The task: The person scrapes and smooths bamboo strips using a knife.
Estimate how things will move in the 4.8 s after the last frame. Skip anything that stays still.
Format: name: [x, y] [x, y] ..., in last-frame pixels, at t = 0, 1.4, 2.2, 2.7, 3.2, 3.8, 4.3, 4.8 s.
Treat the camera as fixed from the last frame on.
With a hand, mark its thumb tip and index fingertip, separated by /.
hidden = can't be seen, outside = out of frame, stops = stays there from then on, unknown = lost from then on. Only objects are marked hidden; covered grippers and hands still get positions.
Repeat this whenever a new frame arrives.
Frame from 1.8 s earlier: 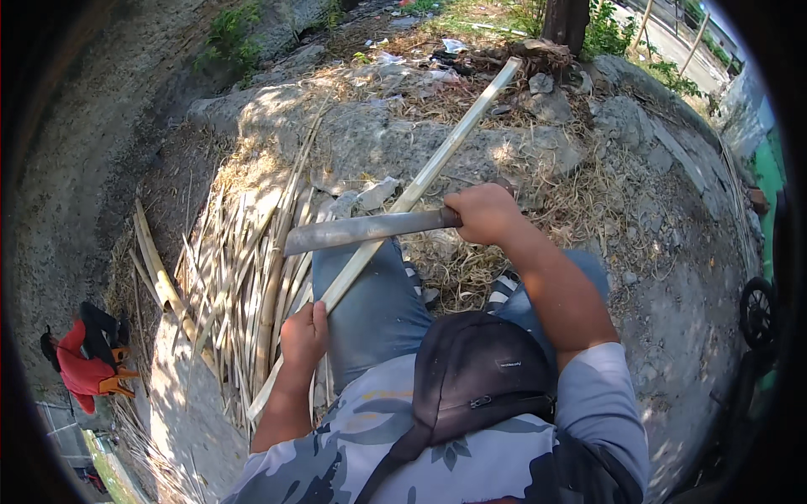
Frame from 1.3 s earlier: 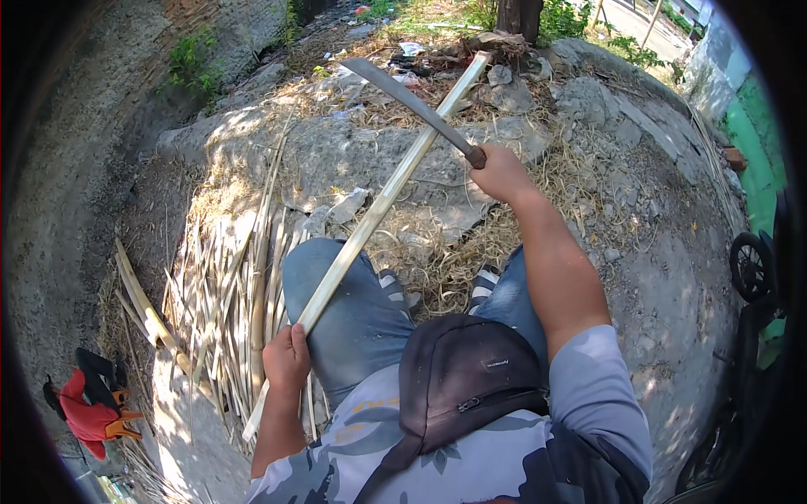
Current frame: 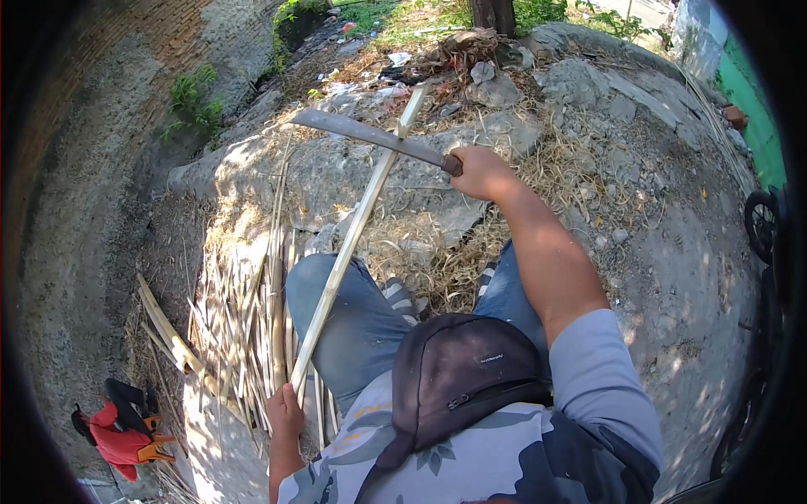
machete with brown handle: [388, 141] [386, 190] [370, 237] [403, 139] [411, 130] [374, 186] [427, 129] [389, 148]
long bamboo strip: [353, 236] [348, 257] [339, 271] [341, 261] [338, 260] [332, 255] [337, 260] [326, 262]
left hand: [289, 385]/[295, 399] [282, 392]/[288, 406] [276, 391]/[284, 406] [276, 380]/[281, 394] [277, 387]/[282, 399] [274, 385]/[281, 398] [272, 380]/[277, 393] [275, 371]/[280, 381]
right hand: [460, 180]/[453, 170] [457, 192]/[450, 182] [433, 208]/[425, 201] [456, 186]/[458, 177] [469, 180]/[467, 171] [444, 200]/[441, 190] [467, 178]/[469, 172] [449, 190]/[446, 180]

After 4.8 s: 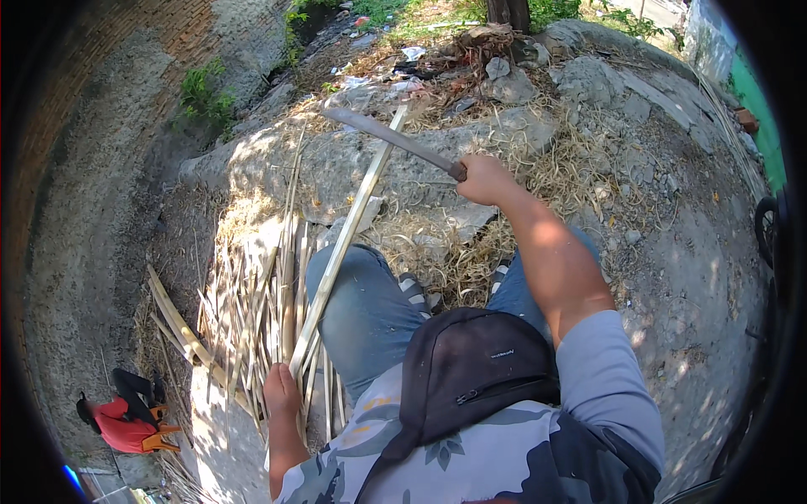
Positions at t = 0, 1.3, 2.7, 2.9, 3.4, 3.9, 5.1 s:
machete with brown handle: [403, 142] [388, 212] [548, 134] [538, 126] [524, 131] [462, 81] [357, 167]
long bamboo strip: [338, 256] [368, 270] [356, 258] [349, 272] [298, 275] [130, 252] [242, 239]
left hand: [284, 365]/[289, 375] [316, 375]/[312, 376] [317, 382]/[314, 382] [311, 377]/[306, 382] [296, 368]/[290, 375] [163, 249]/[180, 261] [294, 217]/[322, 205]
right hand: [463, 186]/[461, 176] [455, 208]/[448, 197] [521, 144]/[526, 148] [516, 137]/[523, 142] [510, 144]/[514, 149] [476, 149]/[488, 146] [410, 222]/[415, 207]

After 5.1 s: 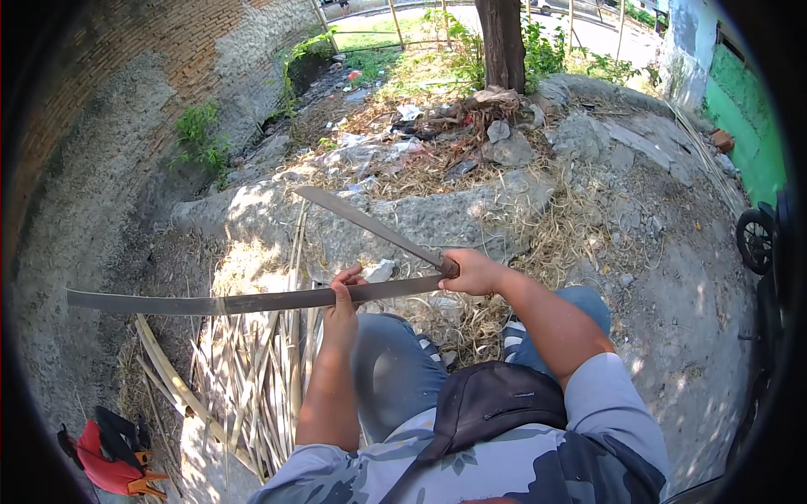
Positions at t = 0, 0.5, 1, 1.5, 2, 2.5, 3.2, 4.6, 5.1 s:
machete with brown handle: [388, 234] [396, 239] [402, 276] [428, 259] [410, 279] [401, 300] [402, 297] [402, 304] [402, 294]
long bamboo strip: [271, 301] [349, 347] [409, 339] [394, 306] [381, 289] [388, 295] [408, 282] stops
left hand: [333, 283]/[355, 271] [373, 390]/[366, 391] [346, 431]/[318, 423] [358, 416]/[347, 425] [363, 398]/[356, 402] [370, 394]/[360, 401] [371, 390]/[362, 399] [366, 394]/[364, 410] [370, 389]/[366, 408]
right hand: [442, 288]/[444, 274] [462, 284]/[460, 267] [483, 280]/[473, 267] [504, 266]/[497, 251] [478, 296]/[472, 281] [468, 296]/[468, 283] [468, 287]/[467, 277] stops

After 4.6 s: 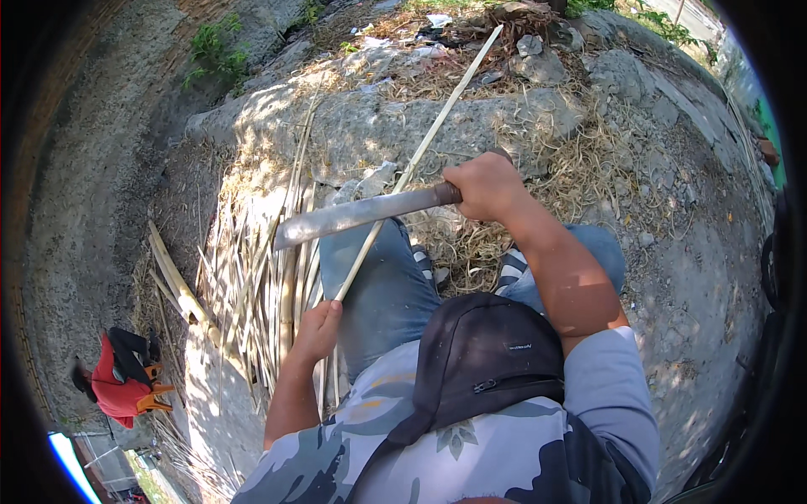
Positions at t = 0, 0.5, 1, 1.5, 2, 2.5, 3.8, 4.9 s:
machete with brown handle: [385, 207] [385, 196] [441, 104] [416, 128] [415, 134] [467, 74] [470, 71] [452, 84]
long bamboo strip: [401, 185] [404, 184] [402, 185] [401, 176] stops
right hand: [464, 195]/[461, 185] [466, 193]/[466, 182] [499, 157]/[502, 152] [491, 167]/[492, 159] [489, 165]/[495, 154] [497, 150]/[500, 142] [504, 144]/[512, 138] [499, 156]/[503, 147]

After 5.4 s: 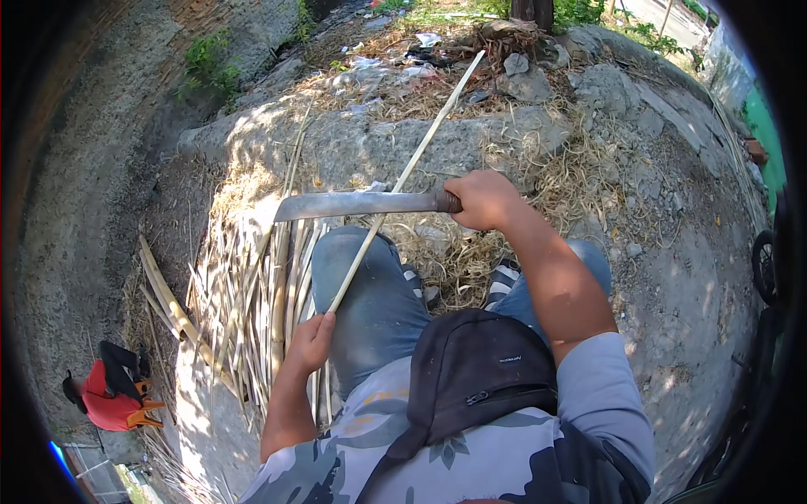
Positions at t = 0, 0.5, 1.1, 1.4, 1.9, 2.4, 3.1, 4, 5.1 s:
machete with brown handle: [381, 203] [373, 212] [390, 163] [375, 180] [367, 202] [445, 105] [380, 181] [374, 172] [391, 168]
long bamboo strip: [395, 192] [393, 198] [395, 191] [385, 191] [374, 188] [381, 191] [373, 192] [369, 187] [377, 189]
right hand: [461, 211]/[460, 200] [447, 228]/[452, 207] [452, 190]/[464, 175] [446, 193]/[463, 179] [430, 208]/[450, 192] [480, 151]/[499, 157] [439, 199]/[459, 188] [433, 198]/[454, 189] [451, 189]/[468, 179]

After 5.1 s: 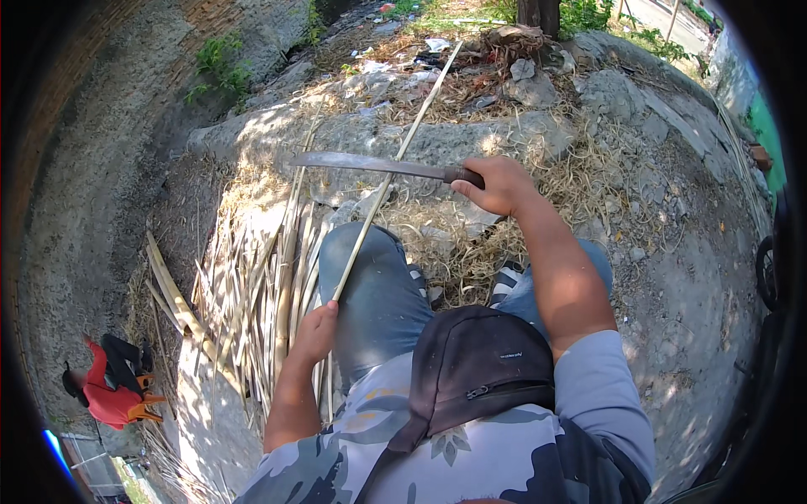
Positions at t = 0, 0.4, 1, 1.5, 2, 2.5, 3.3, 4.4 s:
machete with brown handle: [397, 168] [397, 166] [461, 97] [396, 146] [366, 231] [403, 155] [391, 155] [393, 163]
right hand: [455, 189]/[472, 180] [455, 188]/[472, 180] [490, 147]/[509, 154] [446, 188]/[464, 177] [423, 234]/[437, 211] [452, 190]/[475, 181] [446, 186]/[469, 178] [455, 185]/[475, 172]

